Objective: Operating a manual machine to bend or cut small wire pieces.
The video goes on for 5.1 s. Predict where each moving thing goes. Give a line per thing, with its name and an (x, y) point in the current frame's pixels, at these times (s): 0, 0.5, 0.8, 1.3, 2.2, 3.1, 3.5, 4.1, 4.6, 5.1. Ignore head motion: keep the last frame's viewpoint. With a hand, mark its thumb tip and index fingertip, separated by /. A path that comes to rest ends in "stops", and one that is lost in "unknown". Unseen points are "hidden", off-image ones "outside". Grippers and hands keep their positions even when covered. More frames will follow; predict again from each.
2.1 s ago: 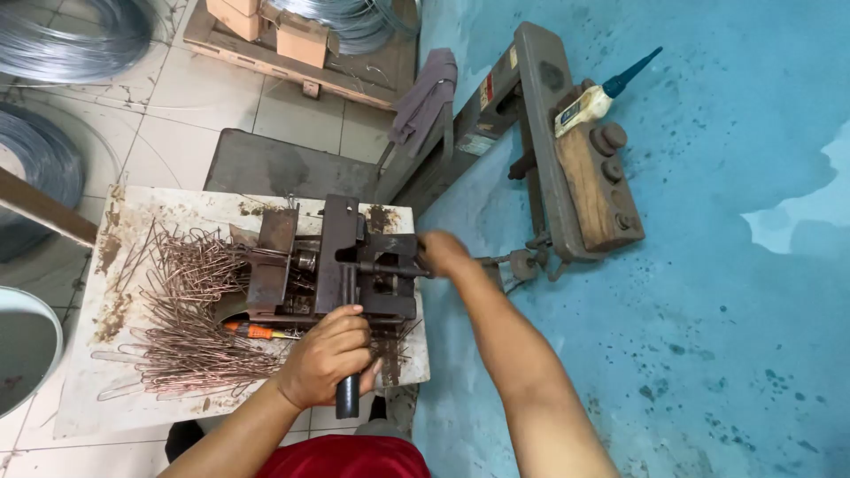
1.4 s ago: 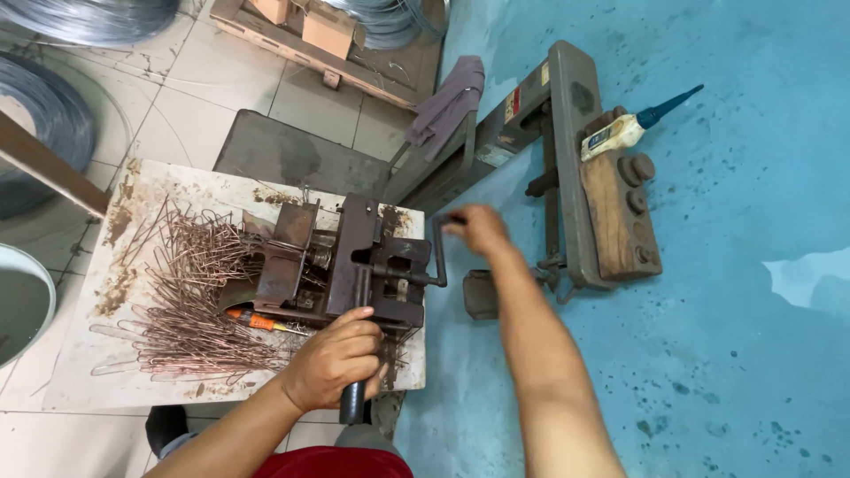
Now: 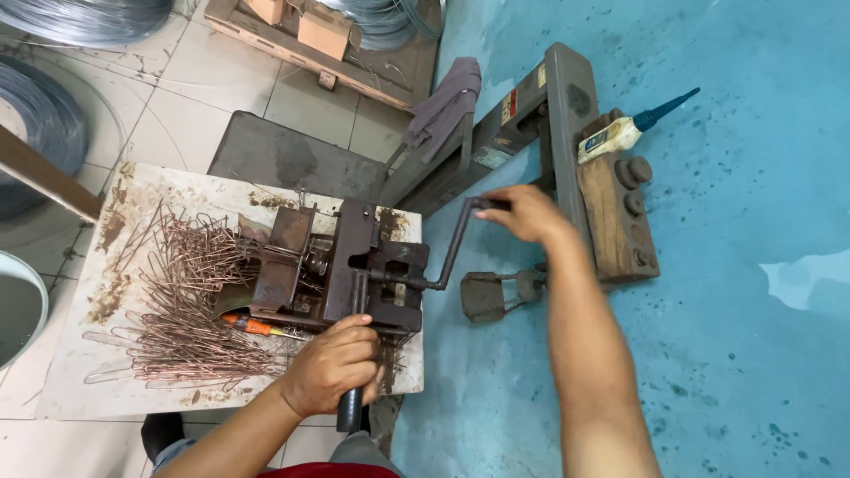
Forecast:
metal hand crank: (456, 243) (443, 337) (477, 253) (432, 298) (466, 340) (448, 306) stops
black-handled clamp lever: (359, 300) (360, 298) (359, 296) (358, 294) (377, 150) (379, 101) stops
left hand: (384, 371)/(361, 379) (385, 370)/(366, 376) (386, 367)/(374, 374) (383, 368)/(373, 373) (411, 143)/(390, 116) (298, 227)/(303, 212) (199, 319)/(200, 307) (209, 348)/(204, 323) (230, 354)/(214, 364) (174, 321)/(169, 351)
right hand: (477, 215)/(479, 199) (437, 393)/(443, 383) (501, 230)/(505, 215) (404, 329)/(403, 321) (428, 353)/(432, 372) (307, 385)/(309, 374) (250, 381)/(256, 363) (297, 361)/(302, 353) stops

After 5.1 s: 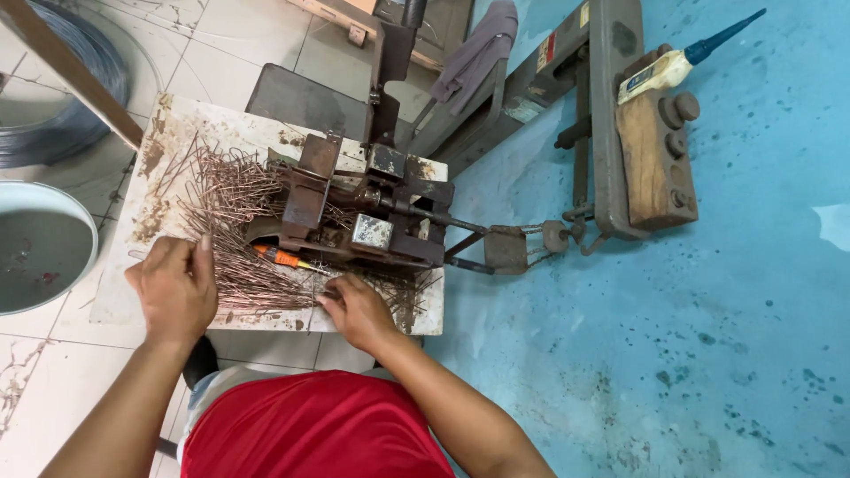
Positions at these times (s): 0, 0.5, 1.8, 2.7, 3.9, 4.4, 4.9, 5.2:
black-handled clamp lever: (409, 29) (409, 29) (409, 29) (409, 29) (409, 29) (409, 29) (415, 21) (394, 131)
copper wire hairpin loop: (259, 283) (375, 241) (362, 195) hidden hidden hidden hidden hidden
left hand: (207, 244)/(203, 272) (338, 222)/(330, 229) (338, 226)/(339, 190) (321, 203)/(334, 195) (331, 217)/(347, 172) (401, 86)/(374, 38) (462, 3)/outside (460, 114)/(442, 114)
right hand: (320, 299)/(326, 290) (420, 264)/(417, 264) (390, 199)/(391, 197) (460, 256)/(469, 248) (448, 260)/(445, 256) (425, 287)/(437, 253) (430, 297)/(440, 260) (438, 297)/(434, 279)

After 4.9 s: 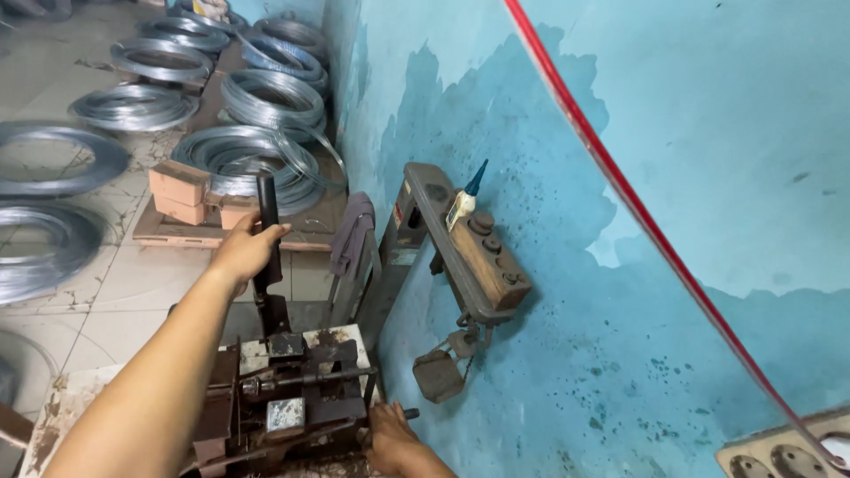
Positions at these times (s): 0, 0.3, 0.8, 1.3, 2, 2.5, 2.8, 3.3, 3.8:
metal hand crank: (369, 392) (367, 392) (369, 365) (369, 377) (367, 361) (357, 321) (367, 375) (357, 322) (351, 388)
black-handled clamp lever: (271, 239) (274, 317) (291, 409) stops
left hand: (286, 225)/(271, 212) (303, 289)/(292, 294) (327, 456)/(313, 459) (321, 447)/(314, 456) (320, 442)/(305, 457) (316, 450)/(305, 465) stops
right hand: (367, 448)/(367, 407) (375, 444)/(367, 429) (417, 389)/(406, 369) (374, 411)/(379, 402) (368, 364)/(365, 365) (390, 302)/(395, 285) (382, 409)/(383, 402) (370, 298)/(374, 284) (400, 456)/(405, 449)

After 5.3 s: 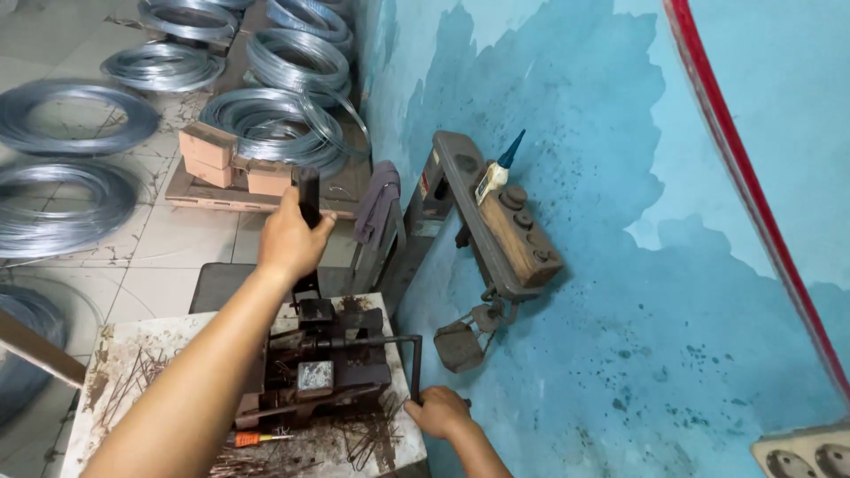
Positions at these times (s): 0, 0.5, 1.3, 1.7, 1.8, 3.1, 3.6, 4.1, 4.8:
metal hand crank: (416, 369) (409, 368) (397, 347) stops
black-handled clamp lever: (308, 232) (300, 221) (302, 213) stops
copper wire hairpin loop: hidden hidden hidden hidden hidden (305, 412) (314, 391) (324, 394) (297, 343)
left hand: (331, 215)/(307, 202) (292, 252)/(284, 222) (212, 475)/(214, 460) outside/(224, 475) outside/(227, 474) (300, 421)/(303, 411) (307, 390)/(311, 390) (320, 393)/(321, 399) (252, 340)/(251, 342)
right hand: (404, 402)/(430, 409) (397, 399)/(412, 408) (258, 469)/(259, 466) (257, 476)/(260, 467) (256, 472)/(257, 467) (311, 419)/(304, 431) (319, 398)/(311, 406) (327, 403)/(320, 409) (344, 348)/(341, 349)

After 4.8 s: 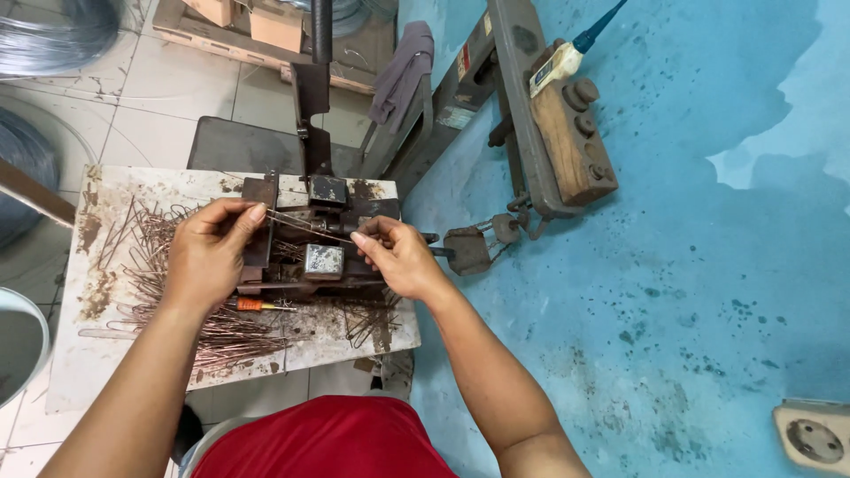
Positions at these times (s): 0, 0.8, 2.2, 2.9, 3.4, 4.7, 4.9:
metal hand crank: (428, 240) (428, 240) (428, 240) (423, 239) (415, 207) (400, 264) (409, 270)
black-handled clamp lever: (321, 64) (321, 64) (321, 64) (321, 64) (321, 64) (323, 71) (328, 165)
left hand: (257, 212)/(255, 214) (240, 210)/(242, 206) (287, 238)/(277, 228) (269, 235)/(283, 215) (278, 254)/(288, 209) (364, 30)/(347, 30) (384, 120)/(356, 143)
right hand: (360, 238)/(356, 239) (360, 222)/(358, 224) (293, 268)/(289, 268) (416, 251)/(417, 246) (409, 246)/(414, 195) (389, 290)/(399, 299) (411, 317)/(407, 316)

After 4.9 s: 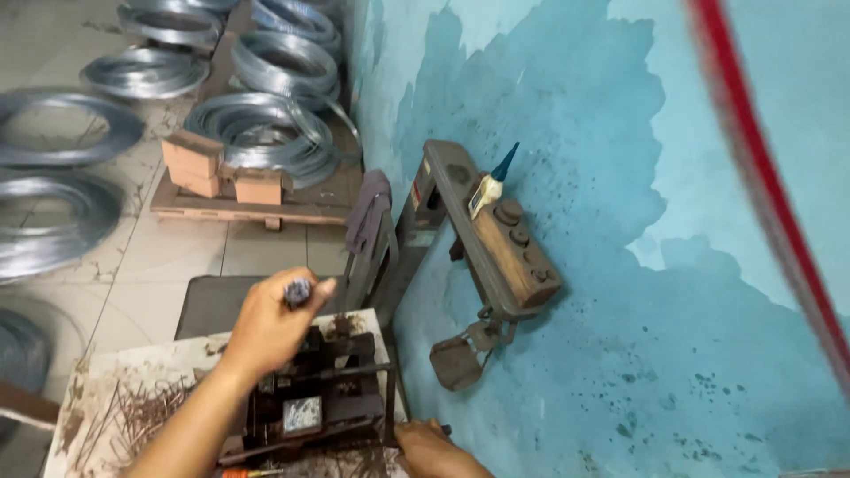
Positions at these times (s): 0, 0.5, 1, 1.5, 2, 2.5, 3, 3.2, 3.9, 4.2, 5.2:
metal hand crank: (390, 402) (394, 324) (395, 409) (385, 342) (398, 341) (394, 411) (390, 351) (395, 406) (397, 408) (416, 401) (399, 367)
black-handled clamp lever: (295, 325) (309, 399) (312, 401) (311, 399) (309, 400) (310, 402) (310, 401) (314, 401) (305, 367) (293, 268) (281, 236)
left hand: (333, 286)/(313, 308) (342, 463)/(332, 464) (339, 456)/(332, 465) (339, 457)/(331, 466) (342, 458)/(330, 467) (338, 462)/(329, 470) (340, 456)/(331, 468) (341, 455)/(330, 467) (340, 351)/(322, 374) (312, 242)/(289, 237) (257, 398)/(260, 386)
right hand: (402, 453)/(398, 452) (409, 302)/(416, 288) (412, 462)/(408, 450) (385, 327)/(384, 320) (427, 342)/(424, 327) (410, 473)/(426, 460) (400, 348)/(395, 340) (397, 458)/(415, 451) (396, 454)/outside (407, 441)/(422, 470) (368, 459)/(377, 440)

